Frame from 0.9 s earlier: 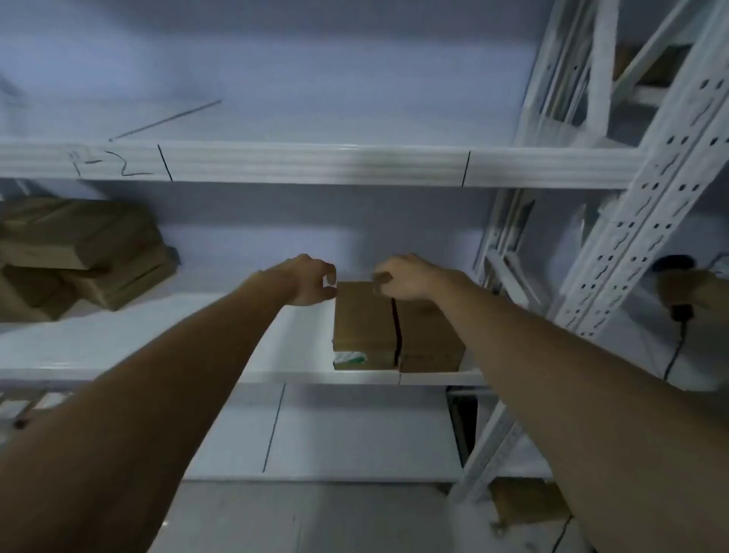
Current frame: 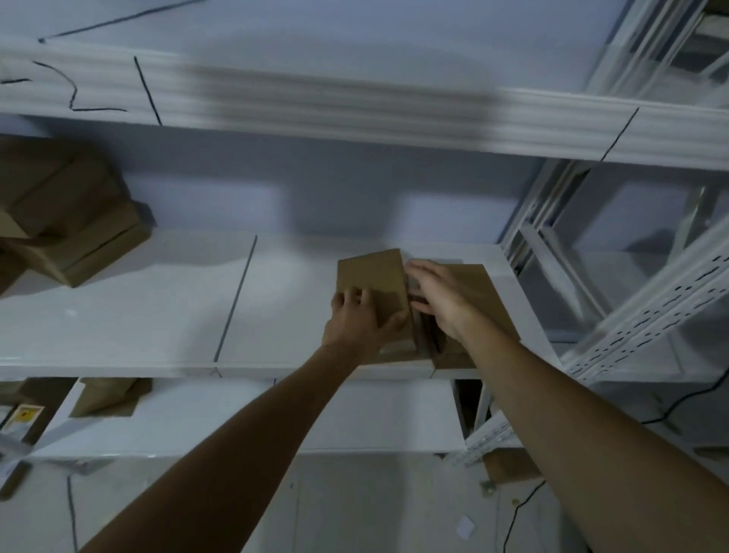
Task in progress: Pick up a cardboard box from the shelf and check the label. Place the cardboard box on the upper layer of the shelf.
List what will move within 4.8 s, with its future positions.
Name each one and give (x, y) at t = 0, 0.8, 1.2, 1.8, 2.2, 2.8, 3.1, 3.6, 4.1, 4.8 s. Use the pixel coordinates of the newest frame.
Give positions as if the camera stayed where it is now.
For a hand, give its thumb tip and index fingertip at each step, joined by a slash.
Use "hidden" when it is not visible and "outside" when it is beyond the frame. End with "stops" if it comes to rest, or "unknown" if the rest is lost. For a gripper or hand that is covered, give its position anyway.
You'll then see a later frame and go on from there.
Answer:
cardboard box with green-and-white tape: (376, 302) (393, 261) (415, 292) (371, 209) (370, 18) outside outside outside outside outside
left hand: (403, 311)/(367, 299) (358, 270)/(357, 252) (352, 311)/(362, 269) (269, 292)/(241, 158) unknown
right hand: (405, 267)/(404, 263) (450, 254)/(426, 257) (487, 295)/(442, 286) (443, 230)/(468, 151) unknown

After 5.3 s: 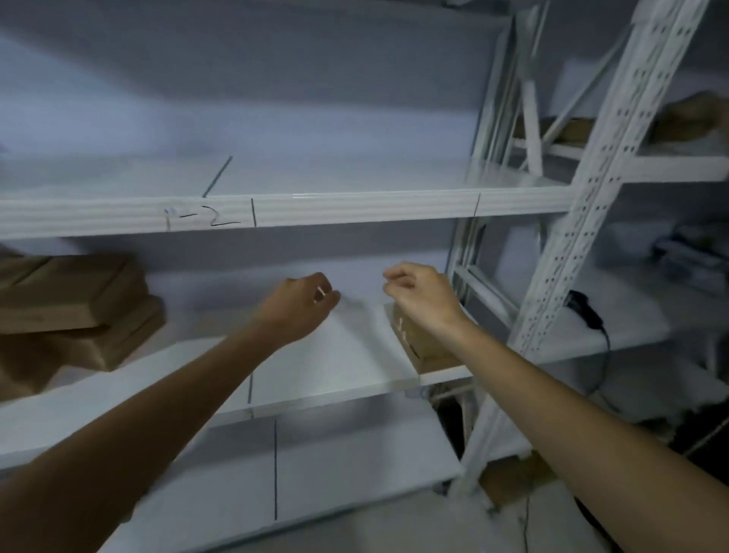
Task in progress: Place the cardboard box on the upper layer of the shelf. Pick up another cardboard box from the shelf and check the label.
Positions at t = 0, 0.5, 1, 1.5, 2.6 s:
brown cardboard box with shipping label: (424, 342) (424, 342) (422, 322) (448, 305) (555, 124)
left hand: (337, 292)/(328, 298) (406, 310)/(398, 313) (401, 323)/(394, 324) (438, 305)/(425, 306) (532, 180)/(484, 119)
right hand: (385, 288)/(380, 280) (418, 302)/(428, 299) (406, 332)/(427, 318) (482, 311)/(470, 301) (551, 153)/(547, 132)

